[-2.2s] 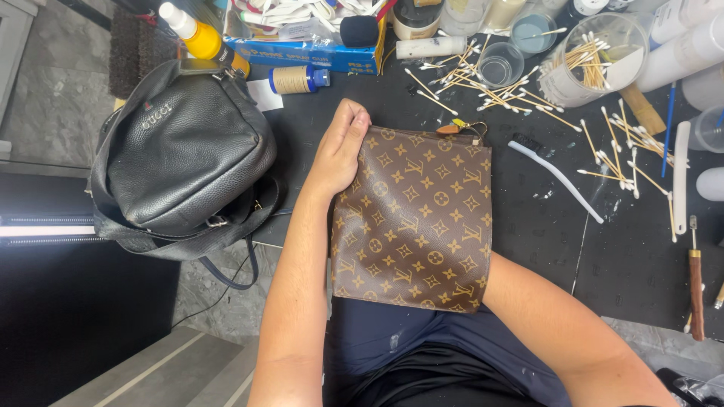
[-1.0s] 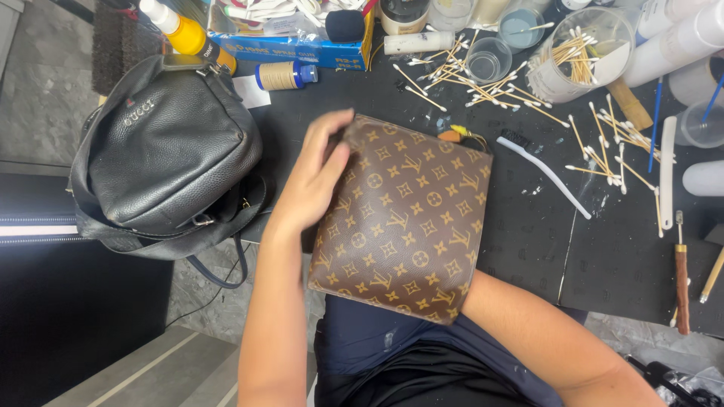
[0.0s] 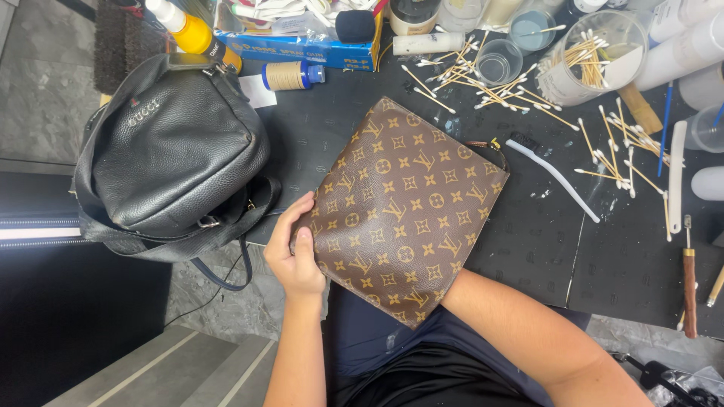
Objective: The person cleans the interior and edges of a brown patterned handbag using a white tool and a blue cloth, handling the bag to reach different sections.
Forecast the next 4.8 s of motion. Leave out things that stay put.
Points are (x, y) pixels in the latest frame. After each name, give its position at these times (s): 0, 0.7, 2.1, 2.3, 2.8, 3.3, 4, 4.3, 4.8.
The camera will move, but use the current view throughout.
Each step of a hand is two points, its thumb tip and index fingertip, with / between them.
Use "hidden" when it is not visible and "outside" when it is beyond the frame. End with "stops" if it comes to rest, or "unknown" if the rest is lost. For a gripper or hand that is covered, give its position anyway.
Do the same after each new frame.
brown monogram pouch bag: (402, 210) (405, 209) (383, 169) (383, 168) (430, 196) (442, 216) (546, 254) (557, 266) (398, 207)
blue cloth: hidden hidden (566, 240) (604, 248) (648, 258) stops
left hand: (306, 227)/(308, 201) (301, 212)/(305, 192) (440, 241)/(405, 180) (432, 229)/(412, 177) (380, 242)/(378, 217) (353, 201)/(362, 180) (447, 316)/(455, 282) (442, 341)/(439, 305) (415, 265)/(440, 231)
right hand: (370, 254)/(361, 254) (379, 250)/(370, 250) (595, 216)/(567, 206) (594, 225)/(609, 208) (555, 223)/(578, 200) (491, 258)/(491, 238) (589, 314)/(580, 292) (617, 303)/(617, 285) (482, 226)/(475, 238)

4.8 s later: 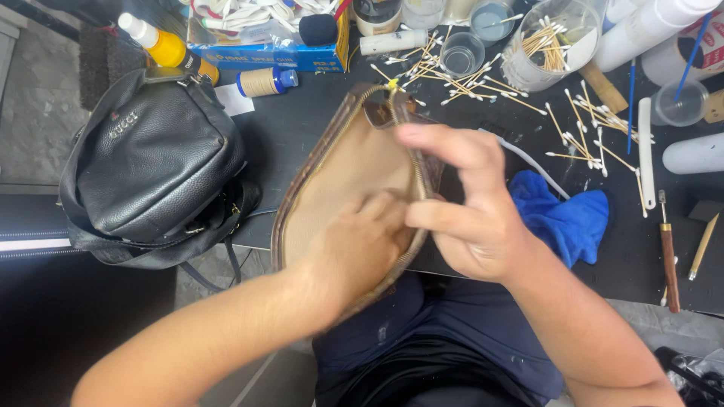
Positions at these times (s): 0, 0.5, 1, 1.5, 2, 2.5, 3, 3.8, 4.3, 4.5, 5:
brown monogram pouch bag: (356, 198) (339, 190) (352, 201) (389, 185) (398, 186) (388, 183) (382, 186) (361, 188) (360, 176) (358, 175) (357, 168)
white toothbrush-style brush: (527, 159) (527, 159) (527, 159) (527, 159) (527, 159) (527, 159) (527, 159) (527, 159) (531, 157) (523, 163) (533, 139)
left hand: (382, 255)/(406, 222) (359, 212)/(386, 184) (431, 232)/(445, 194) (427, 201)/(429, 181) (381, 223)/(362, 208) (347, 236)/(327, 207) (308, 194)/(296, 179) (386, 230)/(380, 202) (379, 191)/(368, 179) (393, 194)/(383, 178) (412, 204)/(402, 187)
right hand: (426, 207)/(417, 217) (387, 157)/(398, 162) (395, 237)/(382, 139) (390, 301)/(396, 182) (469, 152)/(471, 131) (447, 160)/(448, 140) (421, 141)/(422, 117) (446, 155)/(446, 111) (536, 181)/(545, 172) (534, 176)/(540, 169) (528, 153)/(539, 135)

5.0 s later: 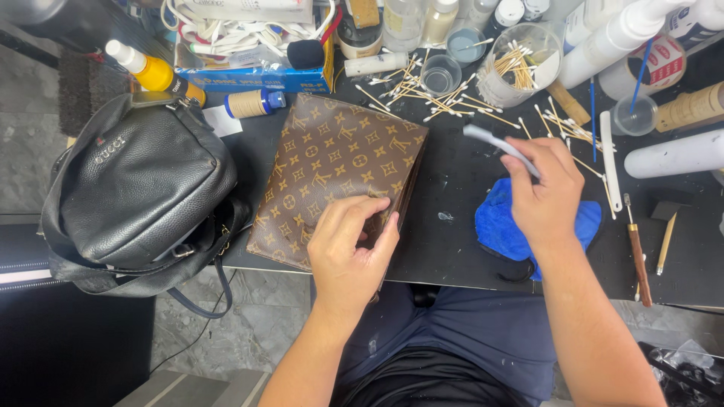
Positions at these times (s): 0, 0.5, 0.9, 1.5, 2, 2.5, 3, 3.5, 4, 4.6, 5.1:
white toothbrush-style brush: (507, 148) (473, 92) (465, 96) (473, 99) (422, 212) (418, 234) (424, 212) (423, 219) (438, 149) (435, 152) (478, 112)
left hand: (394, 215)/(383, 200) (394, 215)/(383, 200) (391, 209)/(380, 193) (389, 198)/(379, 183) (391, 200)/(384, 189) (388, 206)/(383, 193) stops
right hand: (506, 160)/(514, 143) (480, 107)/(483, 97) (474, 106)/(472, 99) (482, 113)/(484, 104) (434, 218)/(430, 208) (417, 236)/(419, 233) (426, 224)/(429, 222) (422, 234)/(424, 228) (434, 163)/(441, 166) (438, 176)/(433, 165) (489, 135)/(483, 117)

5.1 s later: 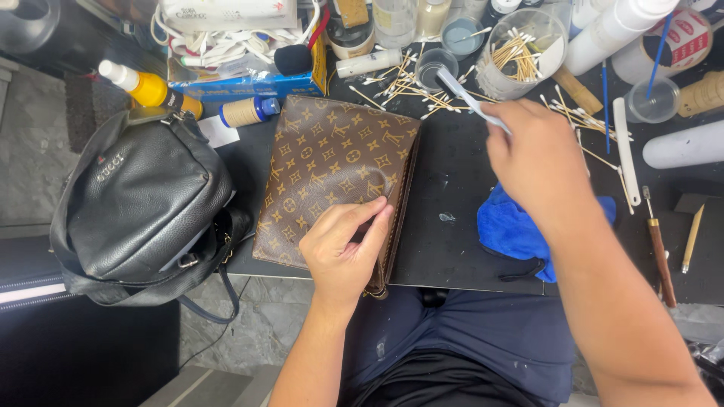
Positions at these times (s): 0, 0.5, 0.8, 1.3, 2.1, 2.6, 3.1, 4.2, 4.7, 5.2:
white toothbrush-style brush: (475, 106) (457, 81) (470, 93) (441, 155) (402, 241) (424, 245) (478, 190) (470, 128) (422, 209) (418, 265)
left hand: (388, 208)/(379, 198) (379, 208)/(372, 199) (379, 207)/(371, 196) (386, 206)/(380, 196) (383, 209)/(376, 198) (385, 220)/(369, 196) (386, 221)/(378, 208) (372, 222)/(363, 206) (385, 225)/(382, 208) (387, 226)/(388, 207)
right hand: (490, 129)/(483, 110) (472, 99)/(465, 88) (489, 111)/(481, 97) (428, 173)/(418, 161) (402, 240)/(396, 233) (419, 254)/(408, 242) (488, 212)/(482, 191) (486, 150)/(481, 134) (429, 228)/(420, 214) (420, 263)/(409, 253)

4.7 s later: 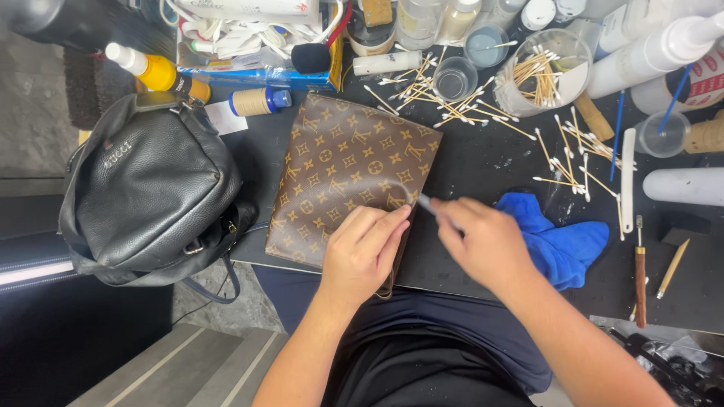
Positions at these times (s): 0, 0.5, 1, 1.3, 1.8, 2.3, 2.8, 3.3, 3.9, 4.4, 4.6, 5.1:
white toothbrush-style brush: (437, 210) (425, 264) (426, 230) (438, 165) (512, 156) (481, 99) (494, 104) (426, 208) (418, 227) (412, 242) (419, 238) (438, 225)
left hand: (405, 223)/(405, 207) (406, 224)/(412, 207) (408, 227)/(414, 208) (406, 225)/(410, 206) (401, 223)/(392, 210) (401, 220)/(390, 212) (398, 219)/(388, 209) (401, 217)/(393, 207) (404, 221)/(396, 214) stops
right hand: (441, 230)/(434, 215) (428, 263)/(418, 252) (440, 235)/(425, 221) (447, 191)/(437, 169) (521, 178)/(518, 155) (490, 112)/(486, 99) (513, 135)/(510, 118) (426, 214)/(418, 202) (419, 213)/(424, 209) (405, 246)/(407, 242) (418, 224)/(415, 216) (438, 232)/(431, 221)

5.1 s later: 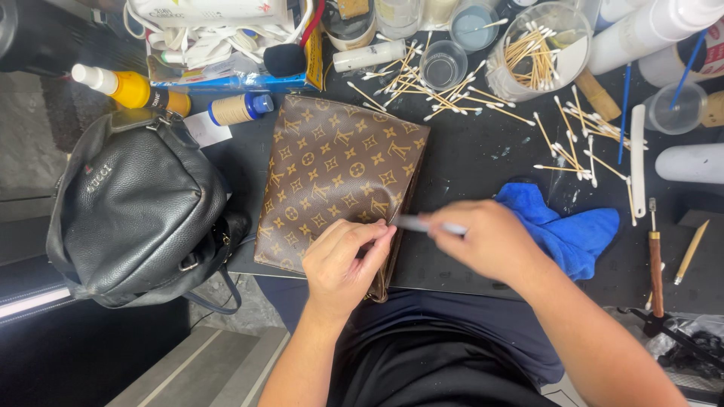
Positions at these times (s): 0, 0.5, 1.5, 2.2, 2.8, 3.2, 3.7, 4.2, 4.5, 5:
white toothbrush-style brush: (430, 226) (440, 192) (490, 105) (468, 81) (476, 187) hidden hidden hidden hidden hidden
left hand: (392, 225)/(380, 226) (397, 228)/(385, 227) (394, 222)/(385, 213) (394, 223)/(384, 216) (374, 217)/(363, 214) (369, 218)/(357, 217) (361, 212)/(349, 210) (378, 215)/(370, 211) (387, 216)/(379, 214) (389, 218)/(380, 214)
right hand: (430, 234)/(423, 223) (429, 208)/(427, 196) (509, 129)/(507, 107) (478, 92)/(475, 77) (501, 198)/(482, 180) (397, 180)/(398, 170) (397, 201)/(400, 201) (395, 176)/(394, 170) (368, 180)/(361, 178) (367, 239)/(370, 240)

